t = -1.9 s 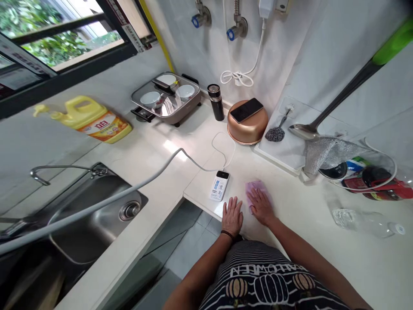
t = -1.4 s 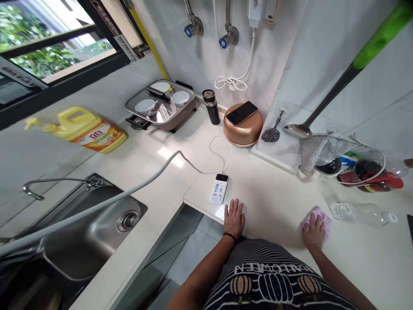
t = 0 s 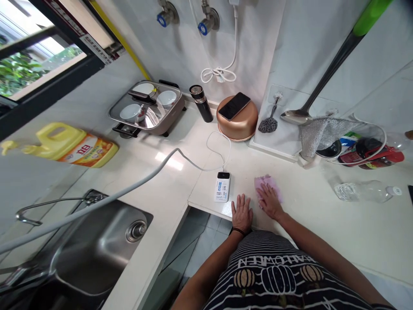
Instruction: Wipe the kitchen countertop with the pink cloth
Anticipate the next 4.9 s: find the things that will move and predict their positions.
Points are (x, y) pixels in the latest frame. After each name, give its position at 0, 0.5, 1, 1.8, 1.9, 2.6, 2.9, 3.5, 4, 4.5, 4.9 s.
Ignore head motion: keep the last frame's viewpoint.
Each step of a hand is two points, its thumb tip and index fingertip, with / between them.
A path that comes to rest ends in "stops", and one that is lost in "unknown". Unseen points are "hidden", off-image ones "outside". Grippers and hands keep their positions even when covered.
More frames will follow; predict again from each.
pink cloth: (267, 188) (322, 205) (295, 181) (314, 203) (312, 194) (277, 207) (323, 212) (324, 210) (304, 190) (280, 215) (321, 220)
left hand: (249, 209)/(249, 199) (250, 213)/(254, 204) (250, 213)/(253, 203) (250, 214)/(253, 202) (250, 214)/(253, 202) (250, 212)/(252, 200) (250, 211)/(253, 200) (251, 212)/(252, 200) (251, 215)/(253, 201) (254, 219)/(254, 202) (255, 220)/(255, 204)
right hand: (263, 200)/(258, 189) (313, 211)/(316, 201) (284, 184)/(289, 174) (306, 204)/(307, 194) (305, 191)/(310, 183) (274, 218)/(267, 207) (314, 214)/(314, 202) (315, 211)/(318, 200) (294, 189)/(300, 179) (274, 223)/(272, 210) (313, 215)/(322, 208)

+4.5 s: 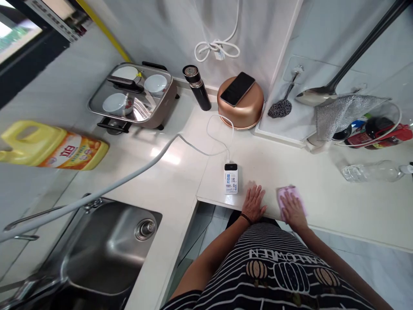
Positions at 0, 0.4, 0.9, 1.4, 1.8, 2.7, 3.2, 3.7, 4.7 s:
pink cloth: (290, 201) (329, 202) (272, 195) (325, 206) (280, 197) (304, 198) (288, 200) (307, 200) (295, 199)
right hand: (285, 208)/(281, 196) (322, 197)/(329, 190) (265, 205)/(259, 193) (318, 202)/(323, 195) (275, 200)/(272, 191) (307, 194)/(307, 191) (292, 198)/(289, 193) (311, 196)/(311, 192) (293, 196)/(298, 190)

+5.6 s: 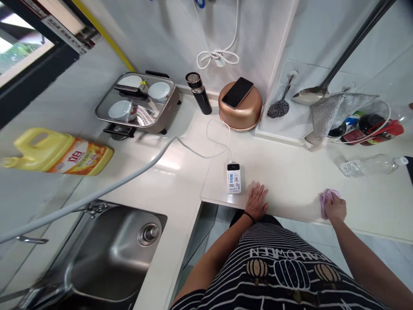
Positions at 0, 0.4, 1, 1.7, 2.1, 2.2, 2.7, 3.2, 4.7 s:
pink cloth: (328, 201) (287, 186) (335, 204) (276, 193) (337, 202) (329, 192) (284, 200) (319, 178) (271, 165)
right hand: (326, 196)/(329, 192) (286, 190)/(285, 183) (332, 200)/(334, 196) (278, 198)/(273, 191) (335, 197)/(337, 194) (327, 189)/(329, 185) (285, 204)/(280, 198) (316, 176)/(319, 172) (270, 172)/(265, 164)

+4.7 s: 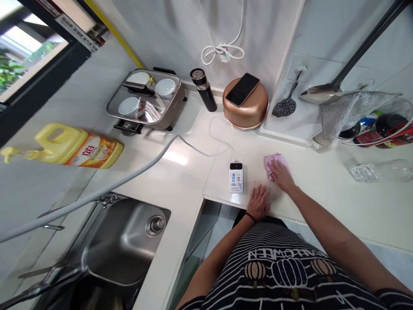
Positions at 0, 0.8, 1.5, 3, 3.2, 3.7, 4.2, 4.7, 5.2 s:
pink cloth: (276, 165) (275, 184) (318, 207) (293, 197) (328, 200) (304, 185) (300, 196) (334, 200) (279, 195)
right hand: (274, 173)/(270, 164) (274, 195)/(269, 182) (309, 210)/(312, 197) (291, 208)/(285, 196) (320, 206)/(320, 193) (297, 189)/(297, 178) (295, 204)/(292, 191) (325, 198)/(330, 189) (278, 206)/(271, 193)

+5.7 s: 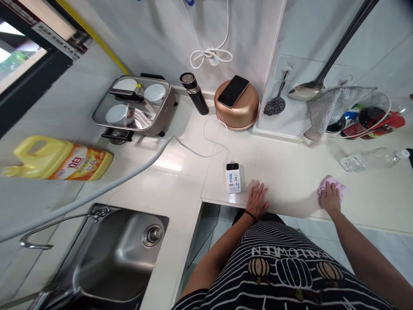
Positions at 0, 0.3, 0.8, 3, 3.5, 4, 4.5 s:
pink cloth: (331, 189) (302, 183) (314, 191) (343, 195) (281, 192) (336, 199) (280, 188)
right hand: (323, 191)/(327, 180) (294, 189)/(294, 177) (308, 198)/(307, 185) (336, 198)/(340, 191) (279, 203)/(273, 191) (326, 200)/(329, 189) (277, 199)/(275, 184)

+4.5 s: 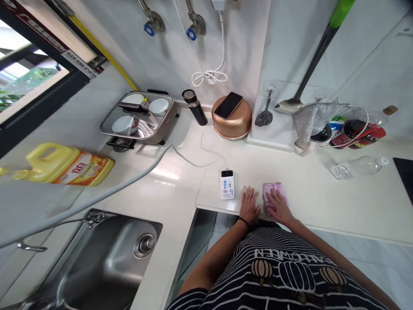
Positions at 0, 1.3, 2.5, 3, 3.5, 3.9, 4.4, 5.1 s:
pink cloth: (274, 195) (254, 187) (258, 175) (258, 196) (255, 184) (254, 184) (293, 193) (259, 151)
clear plastic bottle: (358, 167) (358, 167) (358, 167) (356, 165) (296, 180) (296, 181) (332, 189) (330, 190)
left hand: (259, 205)/(258, 194) (257, 192)/(250, 180) (260, 178)/(253, 168) (259, 199)/(253, 188) (259, 187)/(251, 176) (255, 185)/(251, 175) (299, 202)/(300, 187) (264, 154)/(254, 147)
right hand: (271, 206)/(268, 192) (312, 217)/(312, 208) (345, 202)/(360, 197) (347, 165)/(359, 160) (302, 187)/(299, 171) (301, 190)/(301, 173) (327, 192)/(340, 187) (328, 219)/(333, 215)

